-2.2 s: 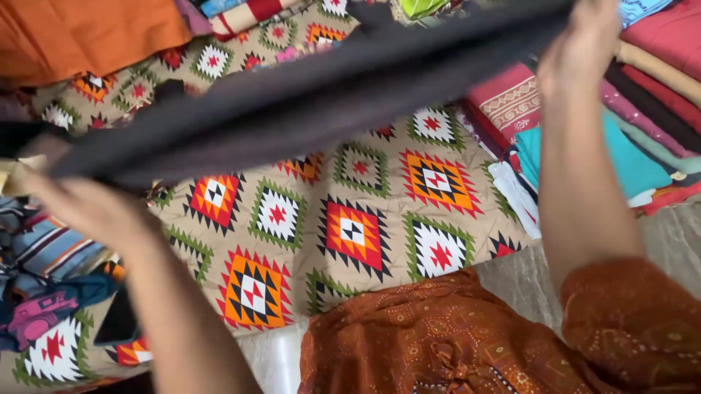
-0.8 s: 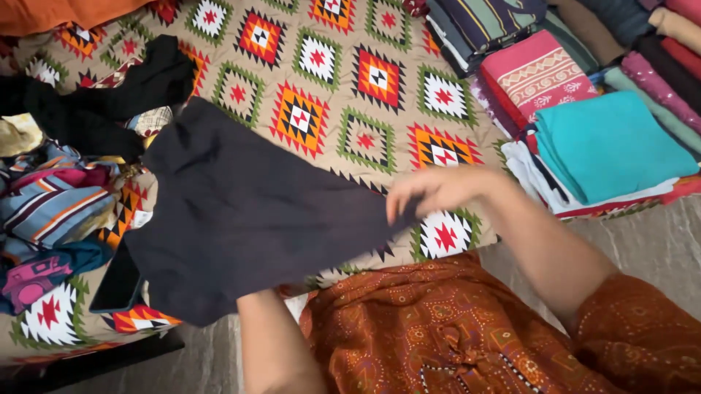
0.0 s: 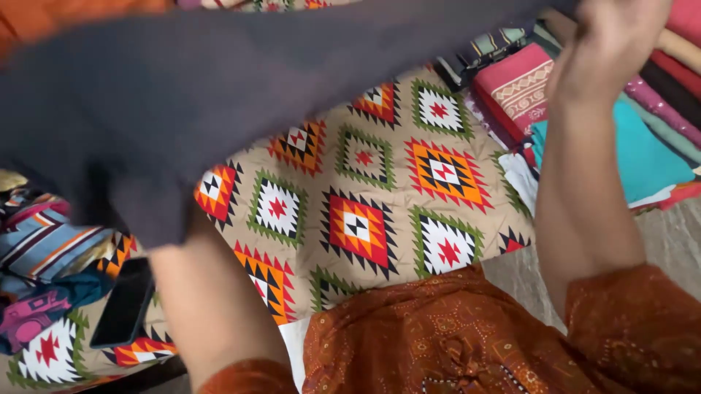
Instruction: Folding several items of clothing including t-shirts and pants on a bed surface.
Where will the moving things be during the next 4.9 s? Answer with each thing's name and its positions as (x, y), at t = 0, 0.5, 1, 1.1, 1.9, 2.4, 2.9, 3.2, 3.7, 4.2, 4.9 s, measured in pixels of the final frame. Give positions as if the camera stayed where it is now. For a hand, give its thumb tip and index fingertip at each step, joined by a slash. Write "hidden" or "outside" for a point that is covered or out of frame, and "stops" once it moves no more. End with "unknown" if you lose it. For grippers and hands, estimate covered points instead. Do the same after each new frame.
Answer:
dark grey printed t-shirt: (230, 88) (331, 177) (325, 155) (331, 144) (329, 139) (331, 170) (336, 181) (339, 184) (329, 175) (322, 175) (332, 169)
left hand: (218, 136)/(191, 117) (201, 275)/(223, 261) (201, 213)/(200, 203) (194, 192)/(198, 188) (212, 203)/(206, 200) (194, 255)/(199, 257) (234, 242)/(222, 236) (225, 251)/(233, 221) (241, 238)/(230, 213) (276, 236)/(259, 219) (269, 242)/(258, 237)
right hand: (526, 43)/(513, 27) (497, 205)/(489, 200) (457, 133)/(455, 127) (451, 121)/(452, 116) (461, 147)/(464, 125) (475, 171)/(454, 161) (456, 167)/(449, 152) (462, 164)/(439, 144) (438, 164)/(425, 144) (420, 182)/(434, 155) (285, 177)/(293, 174)

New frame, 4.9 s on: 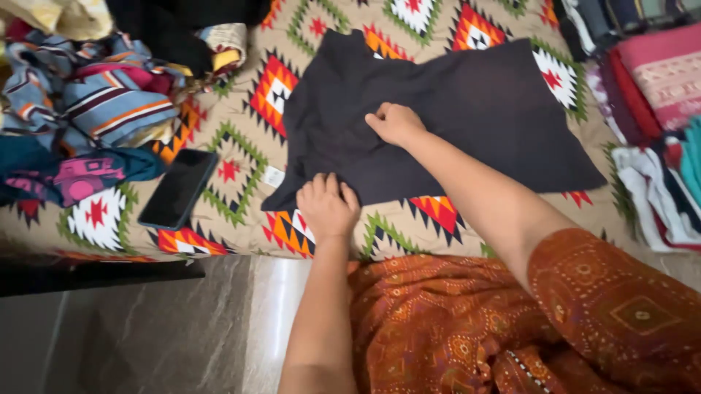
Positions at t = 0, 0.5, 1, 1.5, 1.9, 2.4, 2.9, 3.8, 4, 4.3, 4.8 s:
dark grey printed t-shirt: (427, 126) (427, 127) (423, 127) (424, 121) (427, 119) (432, 122) (433, 118) (423, 127) (418, 132) (428, 134) (423, 149)
left hand: (343, 183)/(332, 175) (346, 189)/(324, 174) (278, 189)/(268, 191) (290, 145)/(302, 166) (334, 132)/(301, 141) (300, 172)/(305, 149) (300, 185)/(308, 157) (340, 170)/(323, 149) (313, 160)/(306, 144) (296, 158)/(300, 147) (295, 157)/(294, 148)
right hand: (369, 120)/(377, 120) (369, 128)/(357, 110) (369, 132)/(357, 116) (371, 170)/(345, 171) (378, 186)/(364, 178) (374, 179)/(373, 174) (373, 181)/(365, 172) (446, 147)/(466, 121) (506, 136)/(525, 114) (546, 134)/(546, 125) (555, 127)/(555, 122)

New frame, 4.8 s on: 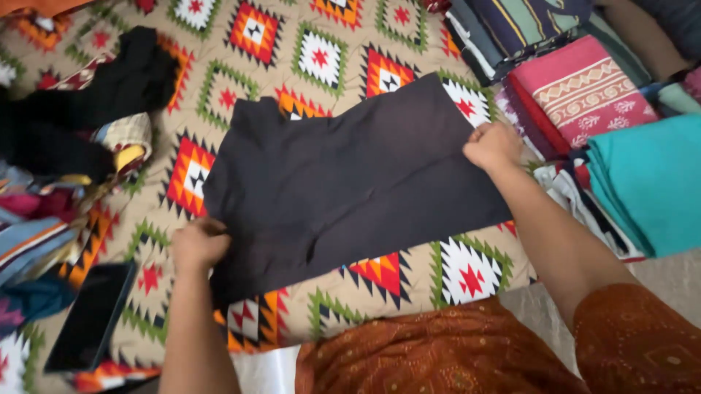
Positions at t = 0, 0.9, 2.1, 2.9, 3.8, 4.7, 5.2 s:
dark grey printed t-shirt: (350, 192) (356, 203) (354, 190) (363, 191) (369, 197) stops
left hand: (222, 230)/(219, 220) (237, 149)/(230, 147) (252, 255)/(253, 245) (266, 242)/(256, 219) (276, 247)/(266, 214) (255, 218)/(252, 188) (252, 237)/(235, 198)
right hand: (473, 141)/(471, 136) (444, 98)/(442, 88) (486, 153)/(483, 149) (315, 224)/(307, 211) (328, 209)/(320, 206) (332, 222)/(309, 191) (326, 223)/(305, 194)

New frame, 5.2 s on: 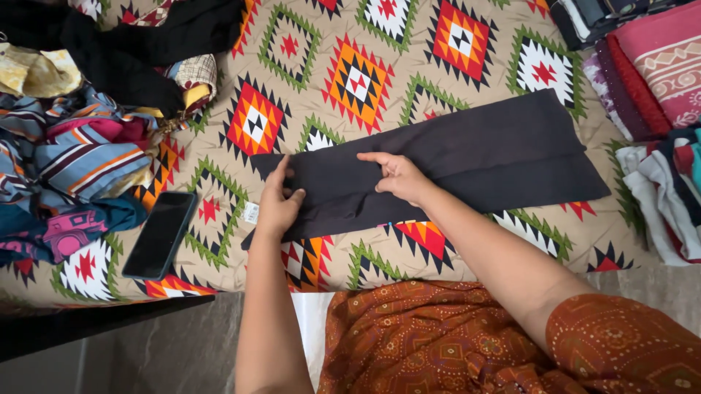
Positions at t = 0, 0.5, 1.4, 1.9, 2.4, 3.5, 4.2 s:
dark grey printed t-shirt: (429, 164) (431, 164) (417, 166) (409, 167) (407, 160) (478, 152) (387, 163)
left hand: (303, 194)/(291, 154) (293, 195)/(291, 173) (342, 192)/(312, 165) (375, 183)/(380, 170) (378, 186)/(378, 174) (453, 177)/(429, 150) (334, 172)/(316, 148)
right hand: (376, 189)/(359, 157) (367, 181)/(359, 153) (528, 140)/(558, 120) (552, 147)/(553, 128) (547, 125)/(562, 119) (601, 48)/(578, 10) (429, 146)/(431, 125)

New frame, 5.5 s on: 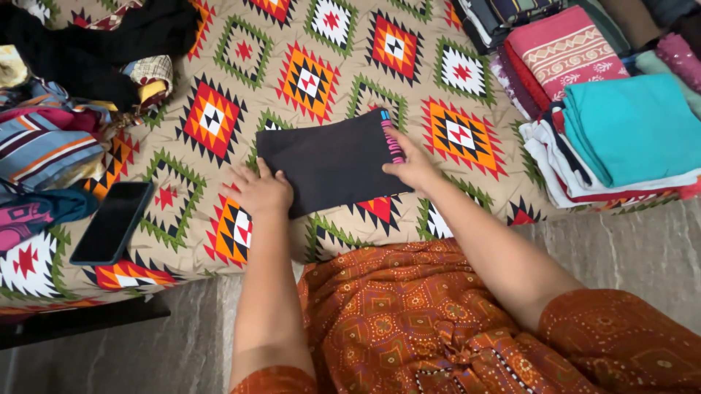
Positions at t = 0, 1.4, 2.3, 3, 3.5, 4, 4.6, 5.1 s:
dark grey printed t-shirt: (332, 164) (371, 166) (379, 147) (400, 172) (409, 175) (522, 125) (644, 93) (641, 93)
left hand: (291, 172)/(270, 154) (350, 170)/(347, 165) (339, 164)/(340, 174) (347, 161)/(340, 174) (371, 169)/(352, 173) (447, 123)/(441, 108) (564, 121)/(546, 101) (578, 120)/(560, 100)
right hand: (385, 168)/(387, 130) (361, 157)/(359, 133) (384, 140)/(383, 135) (421, 183)/(422, 157) (446, 167)/(466, 154) (529, 128)/(529, 105) (657, 104)/(661, 80) (615, 91)/(634, 61)

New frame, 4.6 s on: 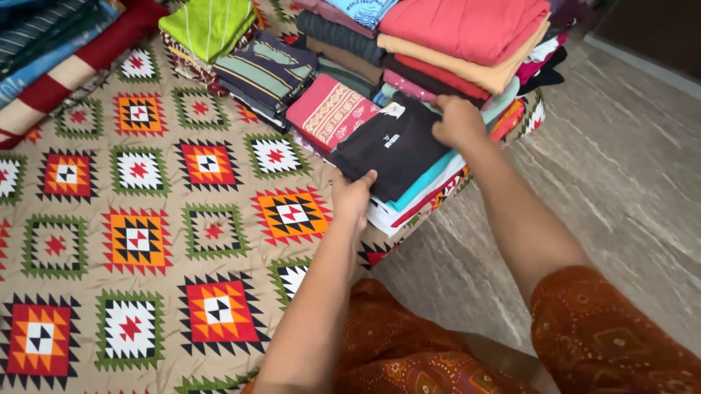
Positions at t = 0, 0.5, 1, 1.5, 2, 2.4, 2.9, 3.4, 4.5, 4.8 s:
dark grey printed t-shirt: (394, 148) (390, 150) hidden hidden hidden hidden hidden (383, 180) hidden hidden
black pants: outside outside outside outside outside outside (44, 256) (31, 305) outside (14, 161)
left hand: (374, 170)/(355, 158) (387, 163)/(370, 148) (236, 239)/(223, 237) (143, 343)/(117, 345) outside (10, 295)/outside (198, 303)/(169, 297) (225, 305)/(210, 282) (166, 257)/(99, 265) (53, 254)/(34, 250)
right hand: (436, 124)/(429, 105) (397, 131)/(400, 101) (261, 198)/(252, 178) (168, 324)/(153, 298) (145, 320)/(129, 292) (139, 311)/(131, 292) (173, 272)/(174, 279) (237, 235)/(218, 253) unknown

